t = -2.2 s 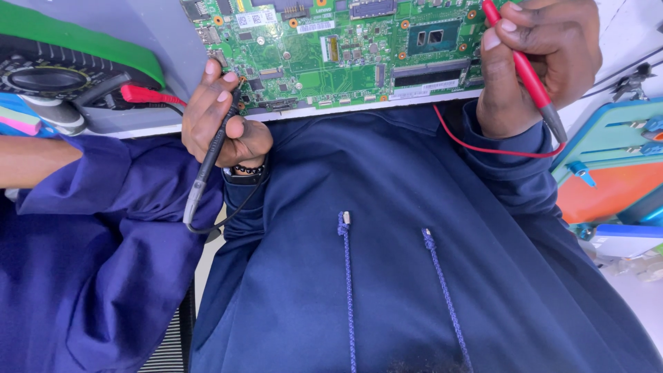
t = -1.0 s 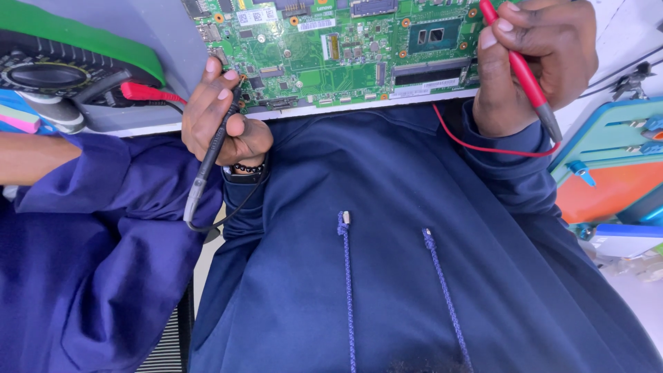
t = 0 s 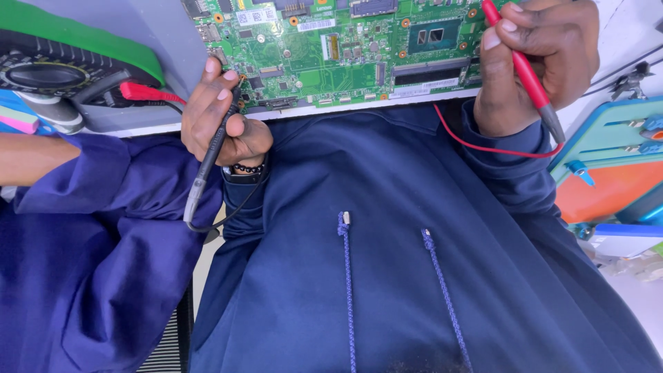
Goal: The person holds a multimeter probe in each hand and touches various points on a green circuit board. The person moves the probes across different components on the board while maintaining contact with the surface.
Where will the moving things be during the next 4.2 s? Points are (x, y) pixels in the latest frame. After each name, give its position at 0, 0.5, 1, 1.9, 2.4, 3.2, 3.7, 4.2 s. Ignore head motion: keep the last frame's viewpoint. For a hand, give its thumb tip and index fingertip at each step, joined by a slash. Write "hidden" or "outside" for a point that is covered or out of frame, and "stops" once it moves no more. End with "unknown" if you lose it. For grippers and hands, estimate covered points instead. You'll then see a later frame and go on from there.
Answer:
red multimeter probe: (524, 70) (522, 70) (537, 71) (565, 72) (556, 70) (542, 78) (539, 71) (545, 69)
right hand: (496, 28)/(508, 34) (494, 28)/(506, 35) (512, 30)/(517, 37) (524, 20)/(545, 30) (520, 16)/(535, 31) (512, 15)/(523, 38) (513, 18)/(530, 39) (518, 12)/(530, 37)

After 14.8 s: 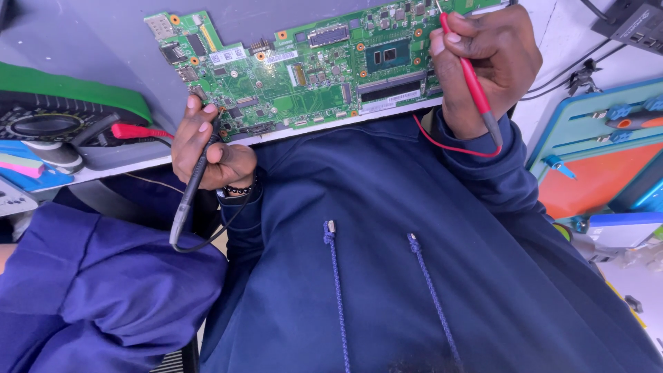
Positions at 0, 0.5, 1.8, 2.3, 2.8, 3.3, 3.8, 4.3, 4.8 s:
red multimeter probe: (470, 78) (472, 78) (482, 76) (502, 88) (493, 112) (493, 110) (479, 118) (493, 113) (490, 112)
right hand: (438, 31)/(455, 45) (439, 32)/(454, 43) (445, 32)/(465, 42) (468, 56)/(489, 59) (460, 76)/(475, 87) (459, 75)/(474, 83) (450, 83)/(469, 95) (458, 76)/(474, 87) (454, 76)/(470, 85)

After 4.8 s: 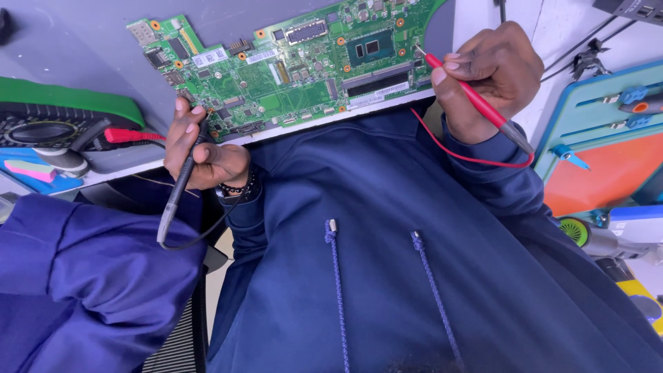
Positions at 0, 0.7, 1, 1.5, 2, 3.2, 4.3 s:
red multimeter probe: (478, 102) (482, 97) (482, 95) (484, 89) (476, 102) stops
right hand: (437, 65)/(457, 74) (441, 61)/(461, 72) (444, 59)/(462, 60) (437, 58)/(450, 53) (430, 57)/(447, 66) stops

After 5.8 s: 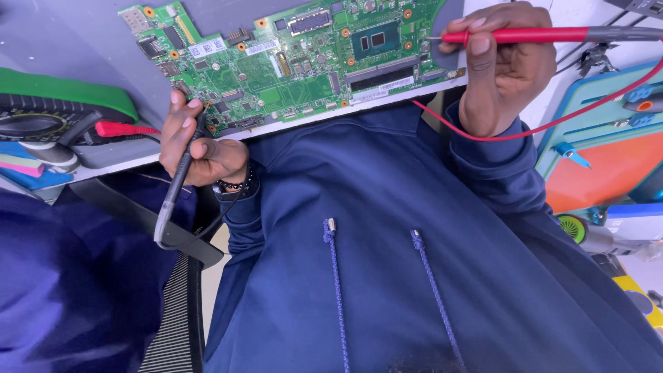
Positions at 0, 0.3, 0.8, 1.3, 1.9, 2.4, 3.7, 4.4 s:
red multimeter probe: (544, 35) (540, 35) (539, 37) (493, 89) (530, 65) (517, 62) (526, 44) (546, 27)
black multimeter probe: (179, 178) (176, 179) (179, 178) (178, 180) (179, 180) (179, 180) (187, 141) (181, 160)
left hand: (199, 151)/(190, 126) (198, 150)/(188, 126) (197, 151)/(189, 126) (197, 150)/(190, 126) (198, 152)/(190, 126) (198, 150)/(189, 126) (190, 130)/(182, 102) (180, 146)/(183, 119)
right hand: (480, 31)/(476, 27) (477, 28)/(475, 26) (477, 29)/(471, 26) (449, 60)/(451, 56) (478, 46)/(477, 40) (465, 41)/(465, 39) (471, 31)/(479, 23) (483, 18)/outside

